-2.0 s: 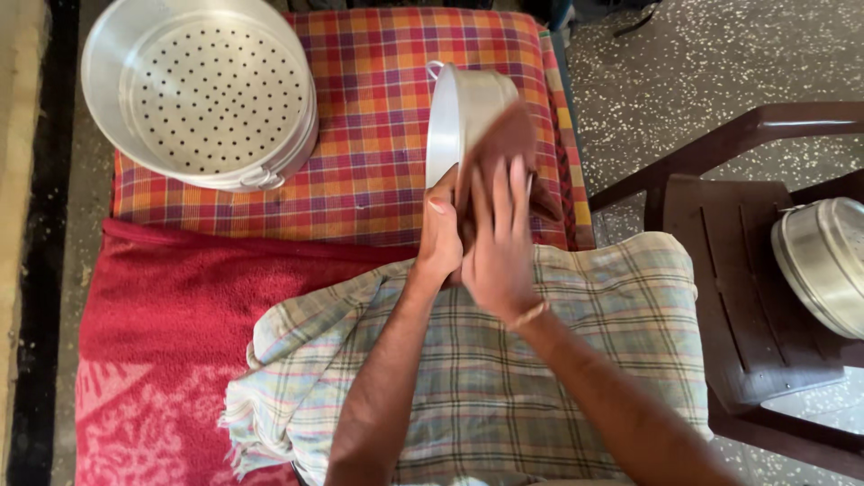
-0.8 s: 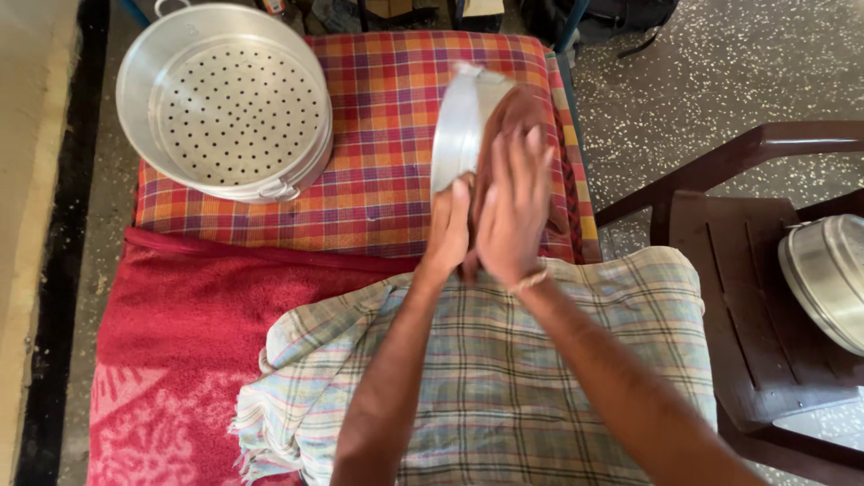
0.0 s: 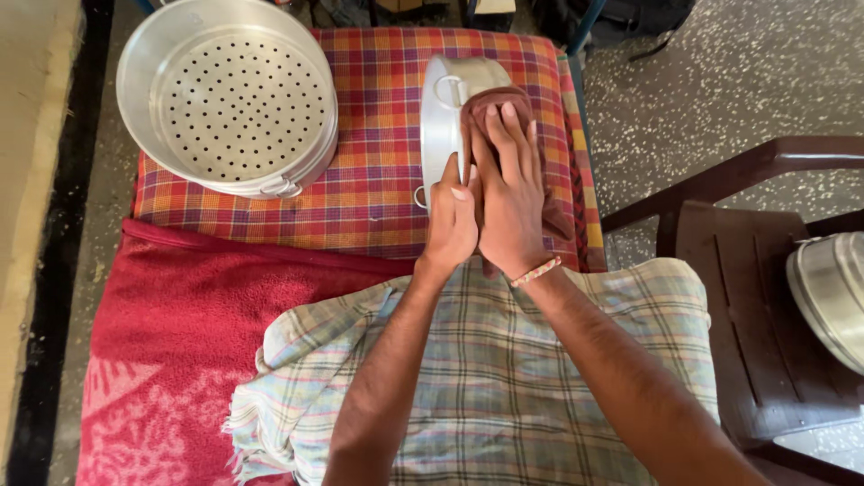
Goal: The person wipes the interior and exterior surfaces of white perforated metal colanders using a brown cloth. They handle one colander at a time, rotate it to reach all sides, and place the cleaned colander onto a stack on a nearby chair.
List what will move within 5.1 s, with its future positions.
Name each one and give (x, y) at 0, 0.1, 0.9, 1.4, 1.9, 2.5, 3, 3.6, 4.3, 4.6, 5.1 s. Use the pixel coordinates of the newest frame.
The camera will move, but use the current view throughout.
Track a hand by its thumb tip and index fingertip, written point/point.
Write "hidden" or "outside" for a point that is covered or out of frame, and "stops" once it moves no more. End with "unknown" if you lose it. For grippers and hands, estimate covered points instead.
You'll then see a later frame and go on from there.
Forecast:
perforated aluminium colander: (462, 135) (459, 134) (451, 144) (459, 142) (467, 148) (433, 173) (434, 171) (453, 148) (444, 157) (442, 160) (451, 167)
brown cloth: (510, 149) (507, 147) (502, 173) (512, 169) (526, 178) (475, 187) (484, 165) (481, 189) (495, 197) (506, 223) (575, 250)
left hand: (468, 183)/(473, 153) (465, 184)/(467, 152) (477, 201)/(469, 153) (474, 194)/(469, 163) (398, 148)/(436, 152) (360, 161)/(391, 169) (368, 149)/(392, 186) (373, 145)/(404, 169) (364, 150)/(386, 183) (350, 156)/(368, 171) (358, 143)/(380, 160)
right hand: (455, 178)/(475, 122) (462, 183)/(474, 134) (493, 129)/(475, 90) (502, 124)/(492, 110) (473, 206)/(486, 147) (434, 141)/(425, 102) (438, 113)/(448, 71) (428, 242)/(403, 195) (500, 147)/(512, 114) (491, 218)/(519, 194) (659, 262)/(642, 256)

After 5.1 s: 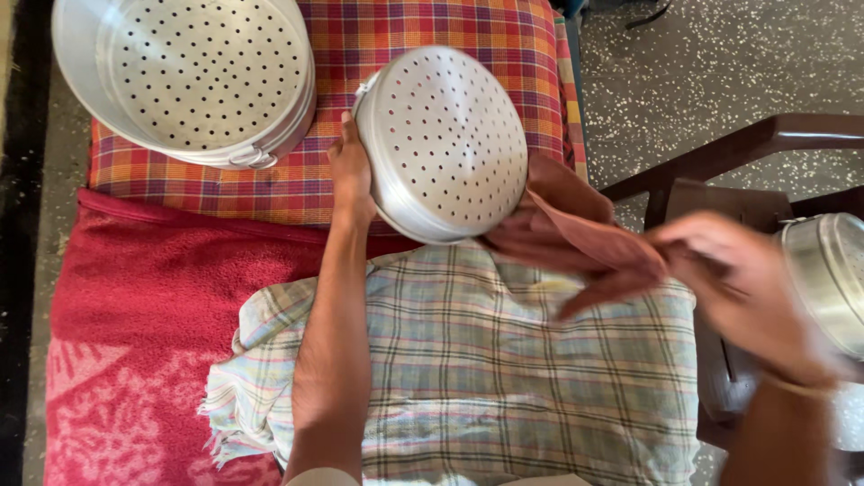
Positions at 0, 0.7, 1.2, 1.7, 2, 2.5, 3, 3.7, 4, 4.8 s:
perforated aluminium colander: (443, 143) (426, 167) (435, 161) (430, 162) (444, 153) (443, 157) (432, 168) (440, 165) (442, 159) (440, 158)
brown cloth: (574, 240) (484, 263) (487, 264) (501, 262) (498, 252) (515, 256) (510, 279) (507, 300) (521, 272) (511, 282)
left hand: (343, 114)/(367, 133) (358, 123)/(372, 141) (362, 121)/(375, 130) (354, 126)/(363, 129) (352, 128)/(366, 139) stops
right hand: (661, 258)/(643, 250) (487, 104)/(476, 107) (466, 120)/(462, 64) (487, 119)/(497, 67) (412, 260)/(394, 220) (404, 259)/(412, 194) (491, 128)/(510, 78) (476, 190)/(490, 142) (425, 278)/(428, 218) (477, 225)/(493, 182)

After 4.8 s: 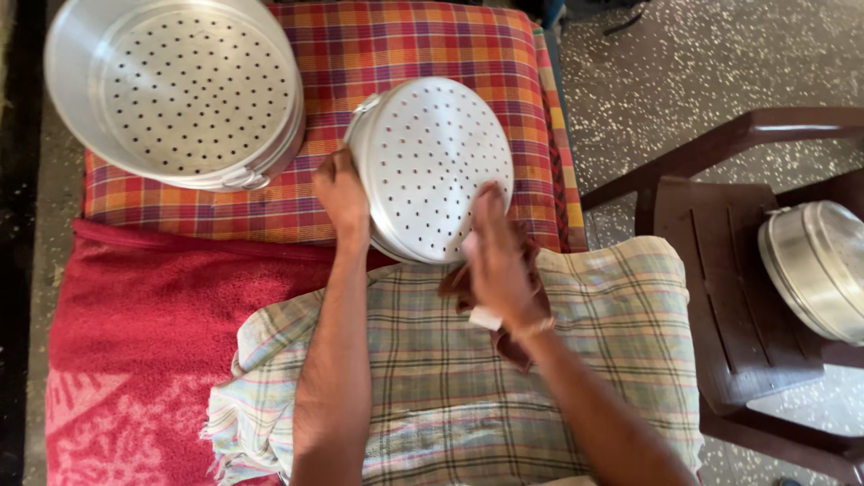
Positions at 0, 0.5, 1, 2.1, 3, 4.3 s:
perforated aluminium colander: (432, 170) (431, 168) (429, 162) (464, 258) (394, 294) (173, 48)
brown cloth: (506, 290) (507, 242) (501, 261) (502, 308) stops
left hand: (339, 147)/(355, 149) (342, 145)/(357, 158) (340, 135)/(352, 138) (490, 321)/(441, 342) (450, 436)/(385, 430) (41, 127)/(27, 133)
right hand: (471, 234)/(485, 192) (388, 176)/(386, 121) (483, 278)/(481, 244) (586, 282)/(551, 187) (502, 305)/(466, 299) (312, 90)/(300, 69)

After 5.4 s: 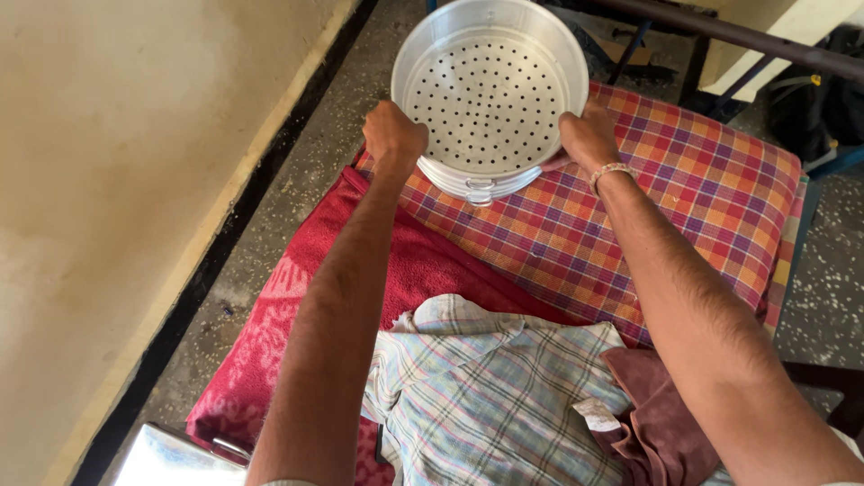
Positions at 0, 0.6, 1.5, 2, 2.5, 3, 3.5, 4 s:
perforated aluminium colander: (489, 94) (485, 105) (489, 124) (440, 94) (440, 94) (440, 94) (440, 94) hidden
left hand: (415, 132)/(402, 118) (408, 110)/(390, 66) (431, 145)/(406, 78) (612, 322)/(602, 281) (615, 335)/(604, 307) (624, 346)/(615, 317) (631, 348)/(625, 320) (673, 330)/(668, 304)
right hand: (566, 125)/(562, 103) (560, 138)/(602, 65) (548, 135)/(599, 71) outside/(830, 422) outside outside outside outside

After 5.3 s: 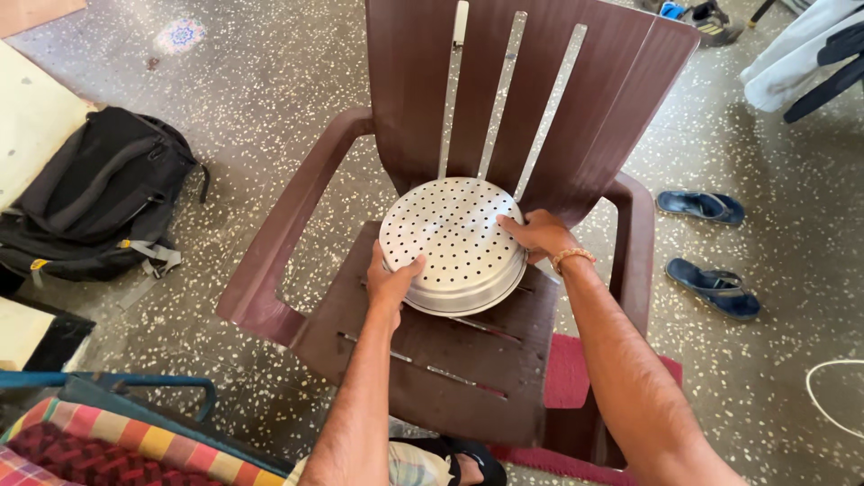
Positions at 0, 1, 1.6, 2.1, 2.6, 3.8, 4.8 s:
perforated aluminium colander: (452, 240) (446, 238) (448, 237) (445, 237) (442, 234) (449, 229) (255, 322)
round metal lid: (456, 309) (456, 309) (456, 303) (452, 300) (443, 296) (495, 280) (495, 280)
left hand: (423, 260)/(393, 236) (418, 266)/(395, 247) (421, 303)/(424, 298) (437, 294)/(450, 279) (431, 263)/(447, 244) (404, 249)/(427, 276) (270, 476)/(143, 435)
right hand: (498, 219)/(519, 234) (503, 198)/(514, 222) (524, 219)/(517, 213) (530, 228)/(522, 222) (523, 231)/(514, 228) (517, 209)/(512, 213) (439, 275)/(418, 272)

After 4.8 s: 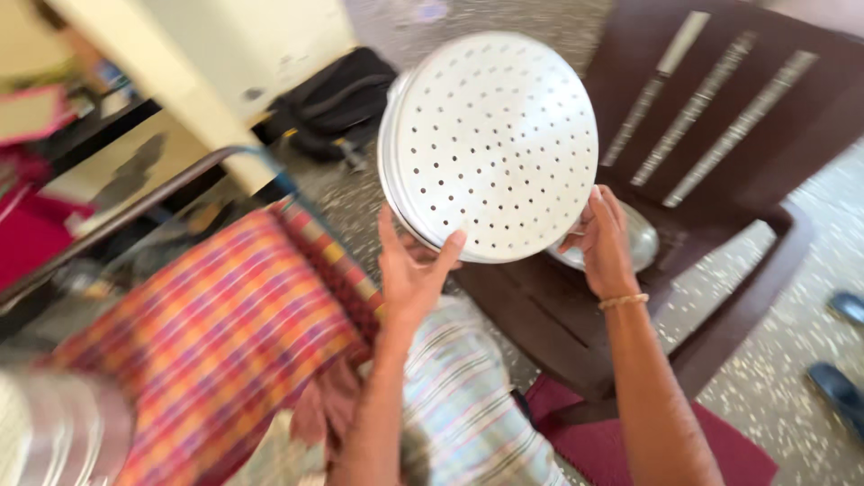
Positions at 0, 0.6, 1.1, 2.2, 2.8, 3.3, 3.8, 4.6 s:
brown cloth: (328, 405) (328, 405) (328, 405) (260, 314) outside outside outside outside
perforated aluminium colander: (489, 146) (369, 342) (341, 359) (327, 407) (327, 377) (329, 367) (357, 365) (377, 373)
left hand: (459, 235)/(394, 192) outside/(245, 476) (219, 468)/(169, 453) (278, 463)/(292, 435) (250, 430)/(261, 434) (251, 435)/(262, 444) (260, 428)/(281, 418) (260, 408)/(269, 413)
right hand: (595, 185)/(574, 189) (438, 305)/(395, 297) (414, 335)/(380, 329) (369, 372)/(342, 380) (327, 427)/(305, 445) (370, 370)/(343, 380) (393, 336)/(365, 340) (364, 377)/(342, 387)

